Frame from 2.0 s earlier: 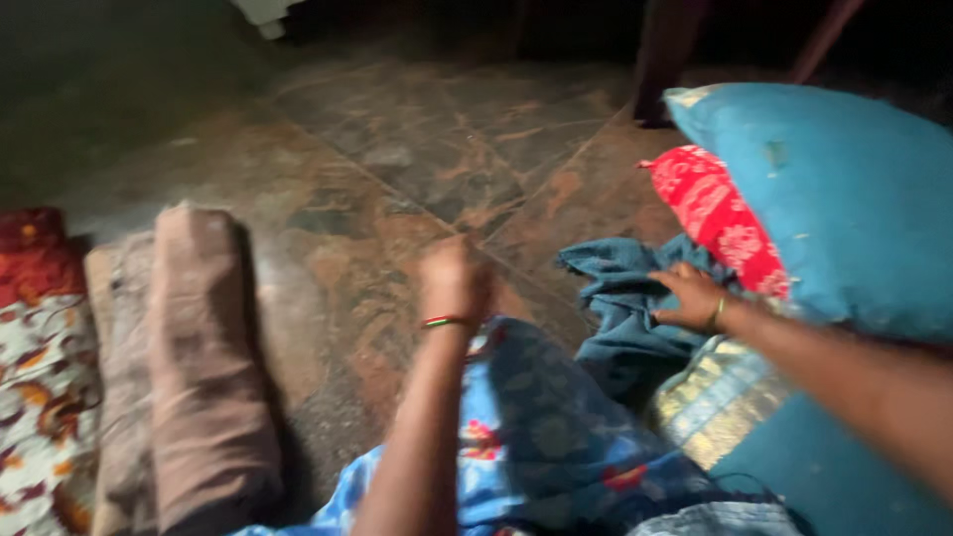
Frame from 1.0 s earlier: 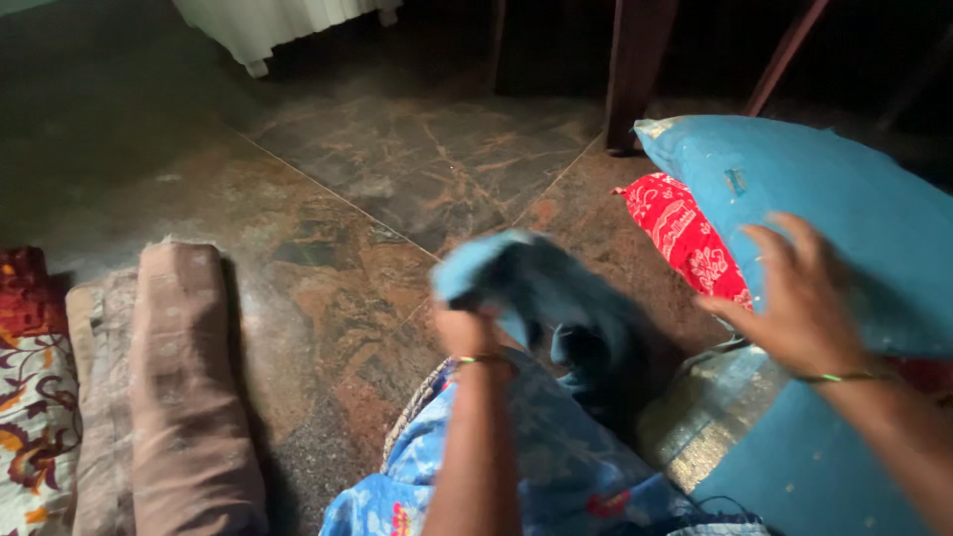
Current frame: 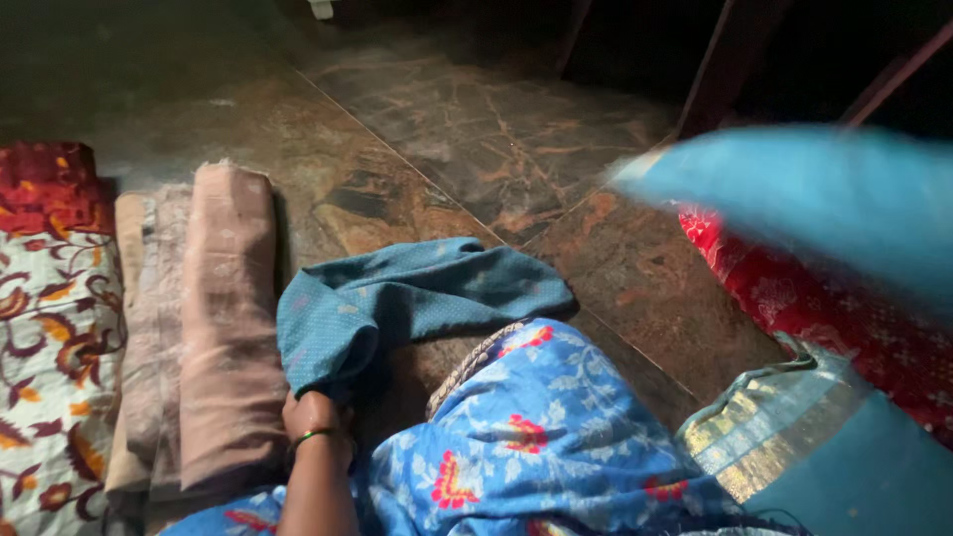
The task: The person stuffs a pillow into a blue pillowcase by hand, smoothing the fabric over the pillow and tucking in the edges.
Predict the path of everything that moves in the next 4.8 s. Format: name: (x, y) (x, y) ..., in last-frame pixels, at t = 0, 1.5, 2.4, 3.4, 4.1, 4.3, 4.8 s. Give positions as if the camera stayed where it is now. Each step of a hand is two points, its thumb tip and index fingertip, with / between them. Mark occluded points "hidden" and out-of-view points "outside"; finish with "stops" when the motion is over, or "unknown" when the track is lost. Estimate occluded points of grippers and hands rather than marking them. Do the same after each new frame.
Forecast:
dark blue dotted pillowcase: (402, 295) (380, 325) (374, 321) (391, 345) (354, 343) (381, 364) (331, 324)
light blue pillow with gold dots: (826, 201) (544, 389) stops
left hand: (310, 378)/(318, 369) (330, 359)/(320, 346) (309, 333)/(304, 311) (327, 305)/(332, 307) (200, 322)/(217, 318) (316, 300)/(326, 300) (157, 323)/(177, 314)
right hand: (800, 361)/(802, 326) (344, 305)/(332, 271) (356, 281)/(348, 275) (347, 320)/(320, 290) (374, 276)/(364, 265) (333, 322)/(304, 298) (402, 243)/(379, 228)

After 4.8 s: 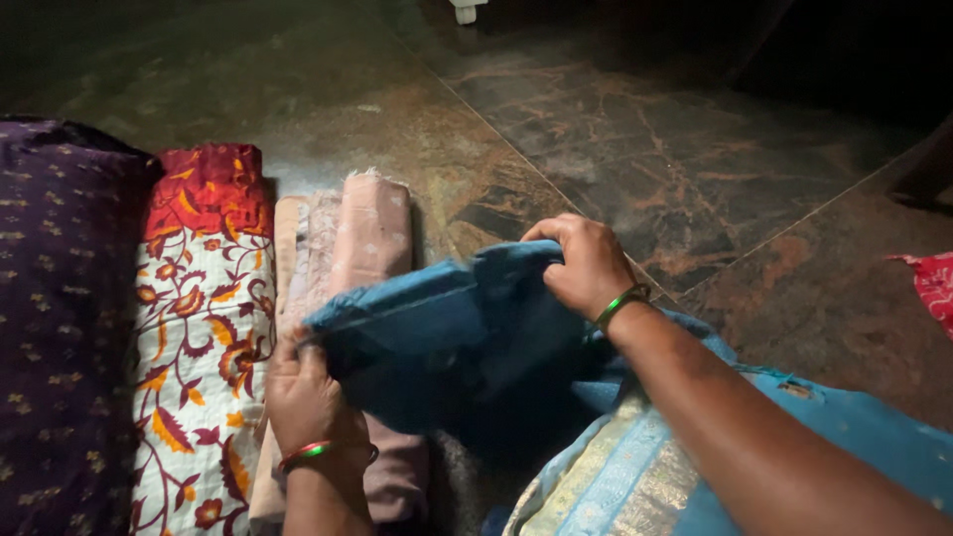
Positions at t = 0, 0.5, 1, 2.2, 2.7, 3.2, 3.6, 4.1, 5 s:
dark blue dotted pillowcase: (469, 350) (490, 347) (465, 368) (419, 310) (410, 315) (409, 305) (422, 310) (395, 371) (385, 316)
light blue pillow with gold dots: (730, 469) (730, 469) (730, 469) (730, 469) (730, 469) (730, 469) (730, 469) (730, 469) (755, 477)
left hand: (303, 328)/(320, 321) (341, 393)/(332, 364) (301, 385)/(295, 360) (337, 414)/(339, 388) (343, 378)/(333, 367) (333, 393)/(330, 378) (341, 429)/(359, 451) outside/(388, 535) (435, 402)/(423, 369)
right hand: (553, 264)/(528, 245) (591, 236)/(550, 202) (585, 250)/(552, 229) (591, 326)/(557, 322) (521, 349)/(518, 338) (536, 308)/(529, 309) (563, 268)/(553, 277) (529, 362)/(519, 346) (659, 239)/(635, 229)

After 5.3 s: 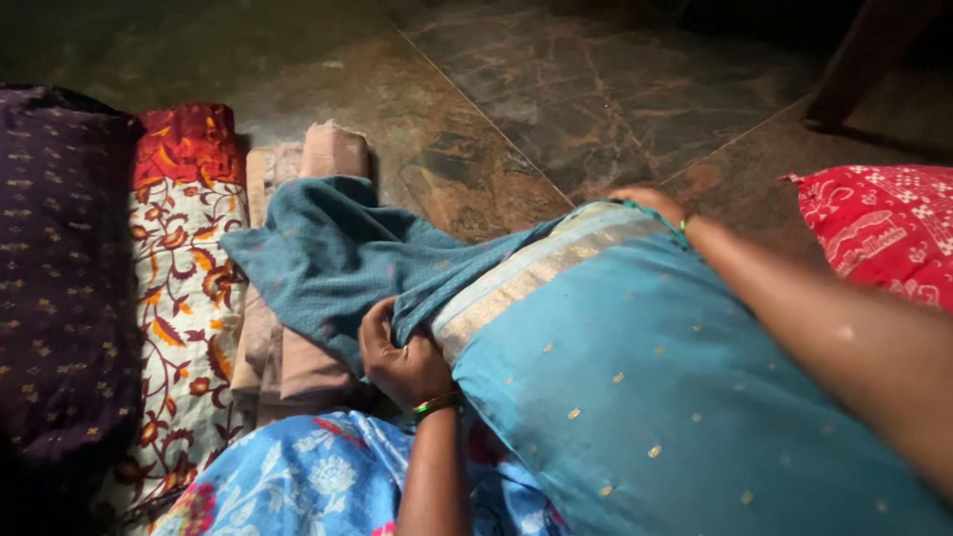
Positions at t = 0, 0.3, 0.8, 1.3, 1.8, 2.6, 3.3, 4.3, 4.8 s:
dark blue dotted pillowcase: (350, 265) (379, 262) (369, 279) (385, 277) (391, 281) (397, 270) (337, 248) (345, 254) (342, 272)
light blue pillow with gold dots: (670, 387) (692, 404) (692, 418) (694, 423) (710, 422) (722, 417) (597, 374) (604, 390) (675, 433)
left hand: (409, 327)/(398, 304) (480, 315)/(458, 319) (558, 237)/(549, 239) (605, 244)/(591, 240) (607, 245)/(594, 247) (474, 309)/(454, 293) (363, 304)/(386, 290) (358, 346)/(362, 344) (416, 332)/(415, 344)
right hand: (620, 204)/(604, 193) (646, 204)/(627, 186) (607, 184)/(600, 187) (671, 249)/(658, 242) (636, 218)/(628, 210) (635, 226)/(621, 227) (535, 191)/(540, 202) (553, 201)/(558, 190) (443, 326)/(423, 251)

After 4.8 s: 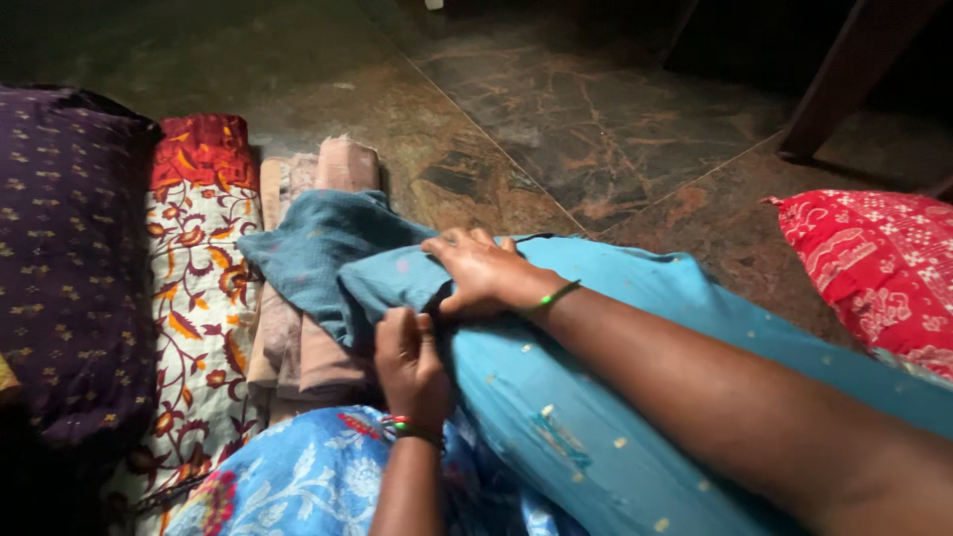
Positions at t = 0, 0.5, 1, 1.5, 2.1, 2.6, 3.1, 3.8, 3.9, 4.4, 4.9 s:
dark blue dotted pillowcase: (350, 261) (370, 264) (351, 244) (353, 254) (359, 248) (368, 251) (373, 250) (366, 251) (365, 247) (371, 251) (382, 259)
light blue pillow with gold dots: (633, 387) (633, 397) (596, 384) (563, 404) (588, 396) (577, 396) (590, 388) (572, 381) (571, 379) (579, 377) (579, 381)
left hand: (414, 320)/(412, 331) (440, 316)/(461, 329) (408, 276)/(361, 285) (401, 311)/(386, 300) (456, 282)/(428, 280) (479, 287)/(440, 287) (471, 278)/(465, 275) (451, 296)/(449, 293) (473, 288)/(455, 298) (446, 299)/(451, 296) (424, 334)/(435, 356)
right hand: (439, 316)/(425, 248) (512, 251)/(524, 246) (545, 229)/(558, 244) (517, 248)/(521, 242) (500, 257)/(492, 242) (491, 273)/(478, 243) (504, 273)/(492, 241) (490, 286)/(478, 260) (489, 286)/(477, 261) (501, 267)/(500, 256) (569, 248)/(572, 250)

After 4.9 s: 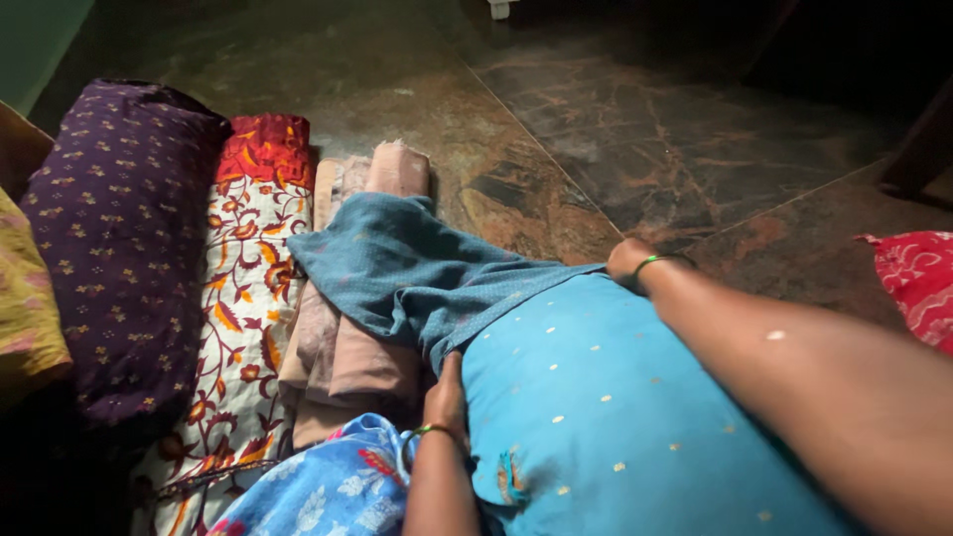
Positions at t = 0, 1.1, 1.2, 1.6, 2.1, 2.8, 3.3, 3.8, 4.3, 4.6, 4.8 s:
dark blue dotted pillowcase: (417, 272) (403, 245) (396, 243) (405, 236) (422, 250) (435, 252) (428, 224) (428, 223) (425, 225) (421, 235) (414, 235)
light blue pillow with gold dots: (618, 417) (536, 394) (540, 391) (568, 404) (573, 412) (597, 414) (582, 371) (565, 369) (580, 391) stops
left hand: (455, 354)/(465, 377) (390, 299)/(384, 297) (403, 301)/(390, 310) (436, 278)/(428, 270) (465, 314)/(445, 314) (418, 297)/(418, 320) (417, 263)/(424, 268) (383, 263)/(399, 254) (393, 284)/(399, 272) (396, 301)/(401, 294) (388, 301)/(394, 307)
right hand: (614, 270)/(617, 272) (562, 258)/(559, 258) (552, 247)/(543, 242) (524, 255)/(518, 247) (544, 278)/(542, 277) (559, 233)/(565, 236) (565, 201)/(551, 223) (581, 228)/(571, 221) (614, 278)/(605, 277) (573, 251)/(564, 237) (573, 246)/(571, 239)

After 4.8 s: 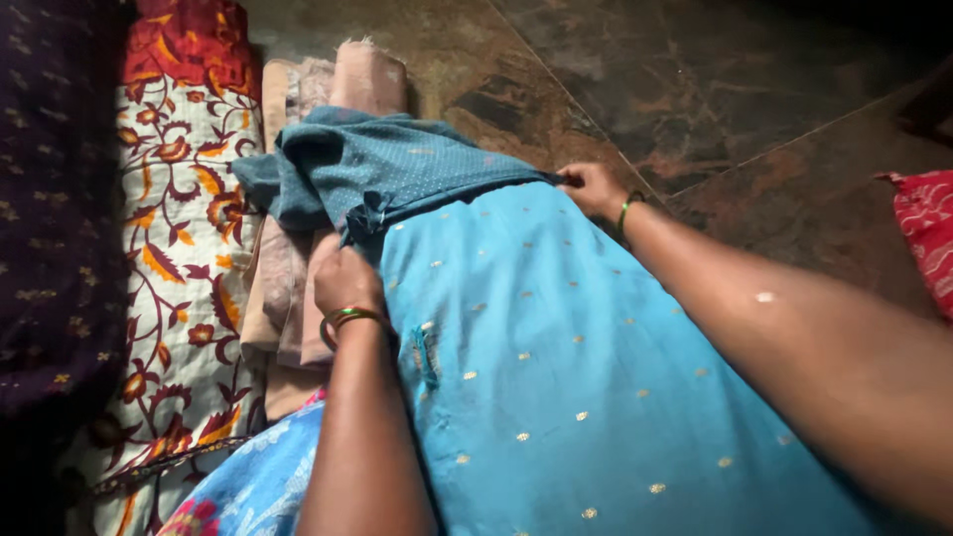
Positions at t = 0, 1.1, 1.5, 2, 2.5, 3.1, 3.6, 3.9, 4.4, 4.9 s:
dark blue dotted pillowcase: (372, 168) (396, 163) (393, 160) (393, 153) (384, 166) (392, 189) (384, 196) (391, 192) (393, 193) (407, 151)
light blue pillow with gold dots: (558, 357) (573, 360) (586, 363) (582, 366) (561, 384) (561, 411) (553, 401) (558, 396) (558, 392) (572, 360)
left hand: (341, 249)/(349, 256) (386, 224)/(357, 203) (438, 205)/(427, 192) (462, 214)/(441, 196) (463, 235)/(438, 230) (447, 267)/(431, 255) (499, 252)/(494, 241) (499, 250)/(492, 236) (387, 265)/(339, 312) (398, 249)/(393, 273)
right hand: (557, 189)/(554, 180) (525, 165)/(531, 157) (496, 198)/(497, 164) (522, 205)/(520, 203) (514, 203)/(505, 195) (518, 238)/(514, 228) (547, 218)/(541, 208) (558, 219)/(555, 211) (552, 207)/(551, 234) (603, 118)/(584, 133)

